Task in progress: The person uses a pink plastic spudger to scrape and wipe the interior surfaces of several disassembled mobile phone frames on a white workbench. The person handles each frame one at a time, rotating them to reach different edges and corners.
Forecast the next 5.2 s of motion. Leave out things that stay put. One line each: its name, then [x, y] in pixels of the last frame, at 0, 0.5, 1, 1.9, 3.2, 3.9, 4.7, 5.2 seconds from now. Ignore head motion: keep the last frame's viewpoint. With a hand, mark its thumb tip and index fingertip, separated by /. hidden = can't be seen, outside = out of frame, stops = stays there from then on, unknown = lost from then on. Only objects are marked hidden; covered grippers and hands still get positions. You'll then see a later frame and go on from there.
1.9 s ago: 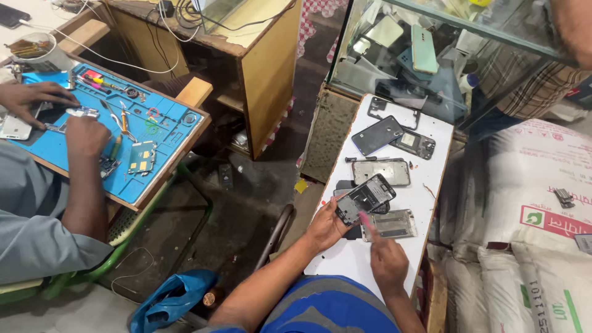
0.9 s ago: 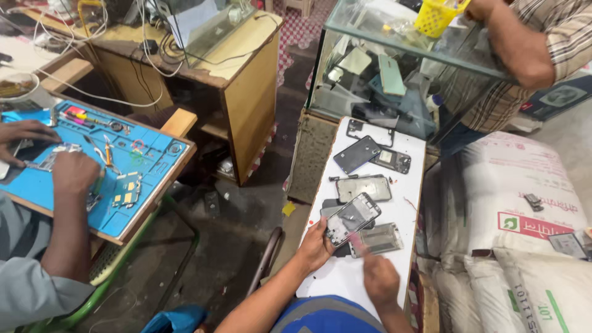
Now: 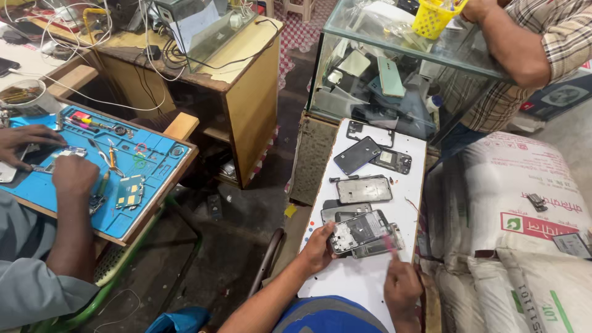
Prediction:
black phone frame: [359, 232] [357, 247] [354, 248] [331, 227] [342, 230] stops
pink plastic brush-like spudger: [393, 253] [389, 267] [380, 276] [355, 257] [364, 244] [367, 244] [369, 244] [374, 243]
left hand: [330, 220]/[345, 229] [331, 224]/[346, 237] [330, 217]/[346, 229] [309, 211]/[327, 211] [323, 220]/[337, 222] [329, 229]/[342, 228] stops
right hand: [392, 261]/[394, 254] [380, 269]/[394, 254] [373, 271]/[387, 258] [358, 262]/[362, 245] [364, 252]/[368, 239] [371, 255]/[371, 244] stops

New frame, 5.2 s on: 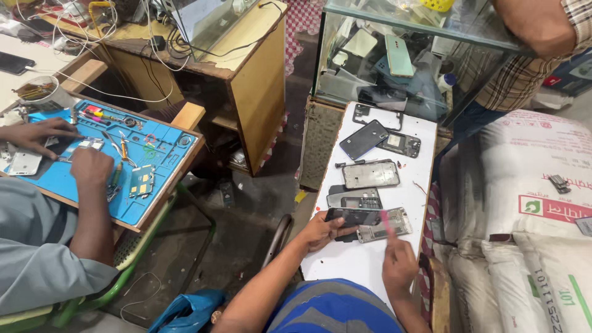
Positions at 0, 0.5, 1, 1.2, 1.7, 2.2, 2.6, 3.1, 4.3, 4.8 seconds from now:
left hand: [343, 220]/[352, 215] [343, 217]/[351, 211] [339, 213]/[350, 204] [338, 209]/[347, 202] [339, 209]/[346, 204] [339, 210]/[343, 205] [333, 205]/[343, 200] [338, 212]/[346, 208] [332, 205]/[342, 198] [333, 205]/[343, 199]

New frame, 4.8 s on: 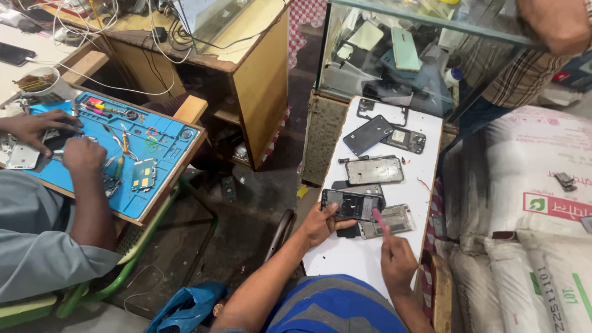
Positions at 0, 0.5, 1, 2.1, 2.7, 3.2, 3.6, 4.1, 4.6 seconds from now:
black phone frame: [351, 205] [353, 208] [374, 232] [381, 238] [381, 234] [383, 235] [382, 237] [382, 239] [383, 242]
pink plastic brush-like spudger: [383, 227] [376, 231] [409, 243] [405, 259] [406, 253] [411, 250] [411, 253] stops
left hand: [335, 202]/[346, 196] [336, 203]/[345, 198] [367, 226]/[368, 208] [378, 332]/[406, 321] [375, 318]/[400, 318] outside [342, 321]/[371, 320] outside outside
right hand: [383, 239]/[383, 229] [381, 242]/[383, 230] [395, 242]/[392, 239] [402, 249]/[400, 252] [403, 247]/[402, 253] [405, 248]/[403, 249] [403, 247]/[401, 250] [404, 252]/[404, 256] [403, 252]/[404, 255]

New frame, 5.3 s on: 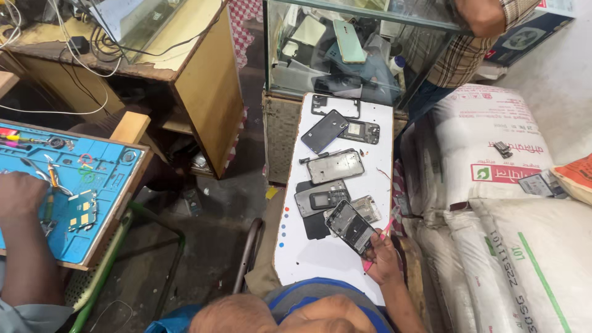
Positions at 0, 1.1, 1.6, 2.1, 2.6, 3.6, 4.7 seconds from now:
black phone frame: [352, 228] [352, 226] [352, 226] [356, 224] [355, 227] [356, 224] [337, 206]
pink plastic brush-like spudger: [381, 240] [381, 236] [382, 235] [384, 234] [383, 235] [384, 233] [389, 222]
left hand: [341, 327]/[346, 324] [341, 324]/[344, 321] [340, 324]/[342, 322] outside outside outside [312, 204]/[323, 197]
right hand: [375, 235]/[374, 236] [374, 233]/[373, 234] [374, 233]/[372, 235] [376, 233]/[375, 235] [375, 235]/[376, 237] [375, 234]/[375, 236] [383, 226]/[387, 208]

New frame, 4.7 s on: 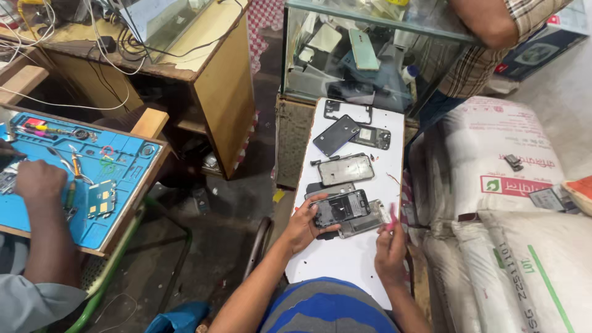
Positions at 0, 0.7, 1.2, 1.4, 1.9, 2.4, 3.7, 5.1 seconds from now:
black phone frame: [340, 208] [340, 215] [345, 217] stops
pink plastic brush-like spudger: [391, 228] [365, 221] [348, 230] [352, 226] [353, 227] [358, 229] [350, 229] [354, 225]
left hand: [317, 204]/[327, 198] [321, 214]/[331, 204] [327, 217]/[338, 207] [331, 221]/[340, 208] [330, 224]/[339, 210] [330, 225]/[339, 212] [330, 223]/[339, 218] [329, 226]/[337, 218]
right hand: [385, 231]/[390, 214] [362, 235]/[357, 220] [356, 239]/[348, 224] [359, 237]/[352, 223] [360, 238]/[354, 223] [359, 237]/[355, 223] [356, 238]/[352, 224] [356, 233]/[353, 224]

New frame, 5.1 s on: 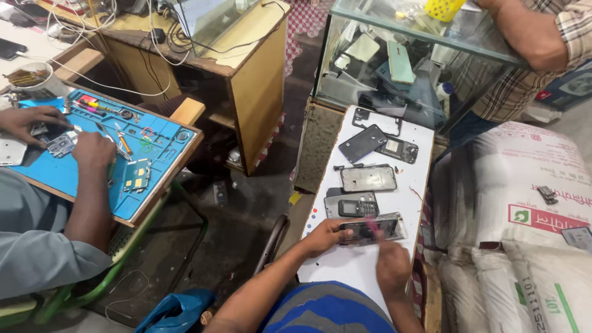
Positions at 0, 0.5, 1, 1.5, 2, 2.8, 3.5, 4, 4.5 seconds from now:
pink plastic brush-like spudger: [379, 237] [378, 239] [378, 236] [378, 235] [378, 232] [386, 231] [367, 238] [364, 237] [370, 236]

